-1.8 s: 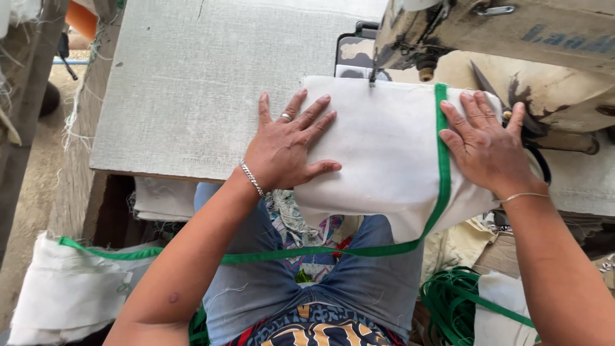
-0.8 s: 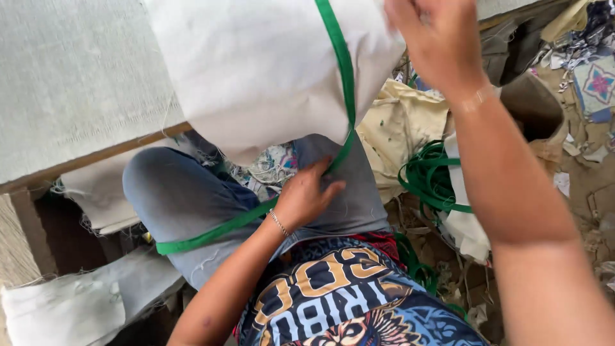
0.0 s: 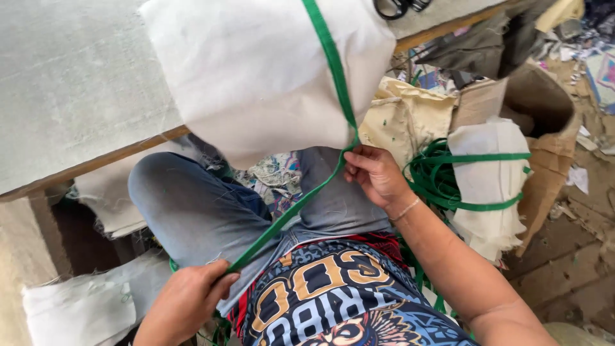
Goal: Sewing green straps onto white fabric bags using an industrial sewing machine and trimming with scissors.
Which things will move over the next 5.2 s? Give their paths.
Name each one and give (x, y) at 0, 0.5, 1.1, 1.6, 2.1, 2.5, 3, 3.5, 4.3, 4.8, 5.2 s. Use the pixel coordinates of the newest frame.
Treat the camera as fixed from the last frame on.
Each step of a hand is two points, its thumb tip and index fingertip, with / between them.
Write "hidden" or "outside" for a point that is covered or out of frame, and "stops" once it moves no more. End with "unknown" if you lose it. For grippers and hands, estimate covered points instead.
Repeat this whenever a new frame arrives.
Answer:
long green strap: (288, 216) (260, 249) (224, 182) (265, 170) (226, 155) (246, 102) (243, 82) (246, 75) (249, 82) (251, 85) (249, 88)
left hand: (237, 278)/(216, 289) (224, 273)/(192, 281) (121, 184)/(115, 187) (156, 144)/(152, 157) (147, 98)/(165, 97) (219, 28)/(190, 16) (225, 27)/outside stops
right hand: (345, 157)/(353, 161) (294, 253)/(304, 243) (288, 201)/(283, 209) (280, 201)/(263, 191) (277, 205)/(260, 195) (267, 164)/(260, 173) (263, 144)/(263, 129) (266, 132)/(266, 120) outside outside (269, 164)/(278, 176)

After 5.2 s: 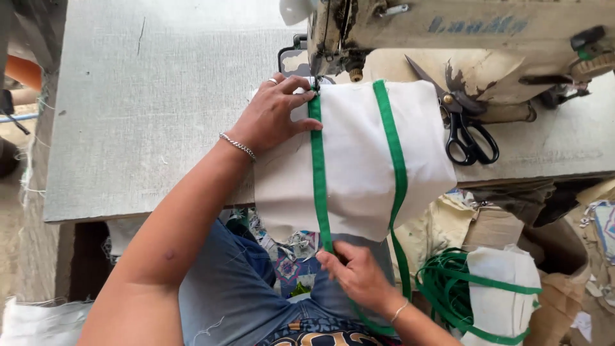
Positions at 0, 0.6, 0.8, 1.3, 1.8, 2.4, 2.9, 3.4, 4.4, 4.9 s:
white fabric bag panel: (351, 159) (351, 159) (351, 159) (347, 155) (347, 173) (344, 171) (346, 169) (349, 170) (351, 184) (348, 181)
long green strap: (320, 178) (326, 201) (324, 205) (324, 192) (324, 206) (325, 215) (326, 211) (326, 207) (330, 225) (325, 201)
left hand: (321, 128)/(315, 94) (273, 296)/(245, 301) (324, 259)/(334, 255) (316, 245)/(323, 245) (324, 264)/(316, 244) (329, 267)/(330, 263) (337, 268)/(335, 266) (335, 276)/(329, 261) (323, 193)/(332, 166) (307, 194)/(319, 166)
right hand: (320, 254)/(323, 266) (330, 305)/(325, 322) (327, 304)/(328, 331) (329, 254)/(319, 245) (333, 279)/(325, 272) (337, 290)/(347, 281) (340, 286)/(342, 286) (343, 293)/(339, 292) (348, 314)/(341, 304) (343, 302)/(335, 291)

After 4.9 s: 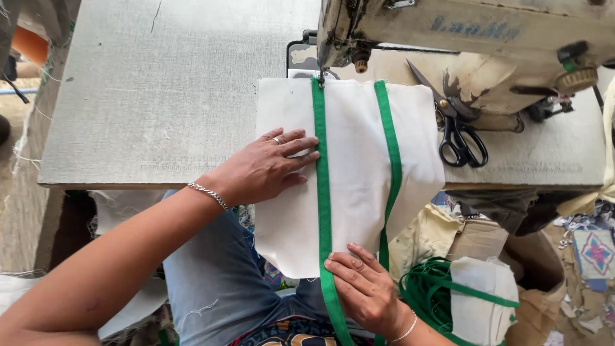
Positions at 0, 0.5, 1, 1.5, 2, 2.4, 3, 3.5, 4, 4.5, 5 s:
white fabric bag panel: (346, 173) (346, 115) (343, 80) (340, 81) (330, 51) (330, 62) (340, 47) (251, 118) (290, 164) (295, 156) (291, 160)
long green strap: (323, 187) (323, 131) (319, 79) (318, 81) (317, 61) (319, 66) (321, 59) (292, 115) (324, 159) (333, 153) (329, 158)
left hand: (306, 180)/(319, 155) (306, 118)/(322, 97) (304, 56)/(318, 43) (317, 98)/(323, 70) (315, 76)/(324, 51) (318, 58)/(324, 41) (297, 49)/(328, 34) (264, 121)/(260, 130) (324, 142)/(318, 114) (330, 131)/(328, 101) (328, 141)/(329, 105)
right hand: (333, 283)/(325, 273) (333, 196)/(327, 194) (321, 130)/(324, 133) (324, 130)/(321, 131) (321, 115)/(319, 116) (321, 111)/(321, 114) (335, 133)/(338, 136) (419, 207)/(420, 209) (384, 166)/(385, 157) (340, 171)/(341, 144) (330, 188)/(330, 159)

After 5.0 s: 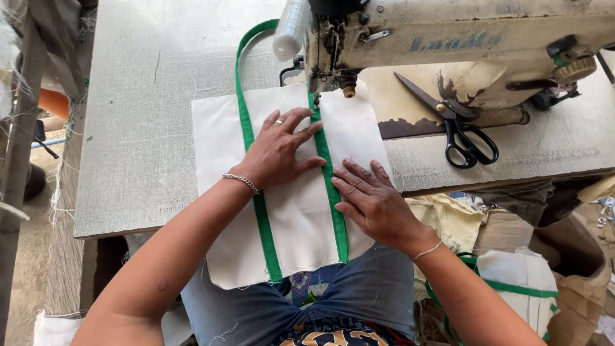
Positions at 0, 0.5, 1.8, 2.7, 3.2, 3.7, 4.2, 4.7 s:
white fabric bag panel: (293, 185) (293, 186) (290, 177) (289, 177) (289, 181) (292, 184) (290, 161) (292, 162)
long green strap: (329, 178) (329, 178) (324, 165) (320, 161) (321, 165) (325, 173) (322, 151) (325, 154)
left hand: (326, 161)/(322, 126) (331, 160)/(319, 121) (314, 89)/(312, 77) (323, 185)/(327, 156) (324, 208)/(331, 179) (319, 228)/(334, 209) (320, 210)/(333, 187) (318, 241)/(334, 221)
right hand: (333, 207)/(329, 179) (334, 206)/(330, 180) (333, 206)/(327, 180) (325, 281)/(327, 221) (345, 246)/(335, 237) (346, 248)/(336, 236) (347, 224)/(336, 214) (340, 229)/(333, 219)

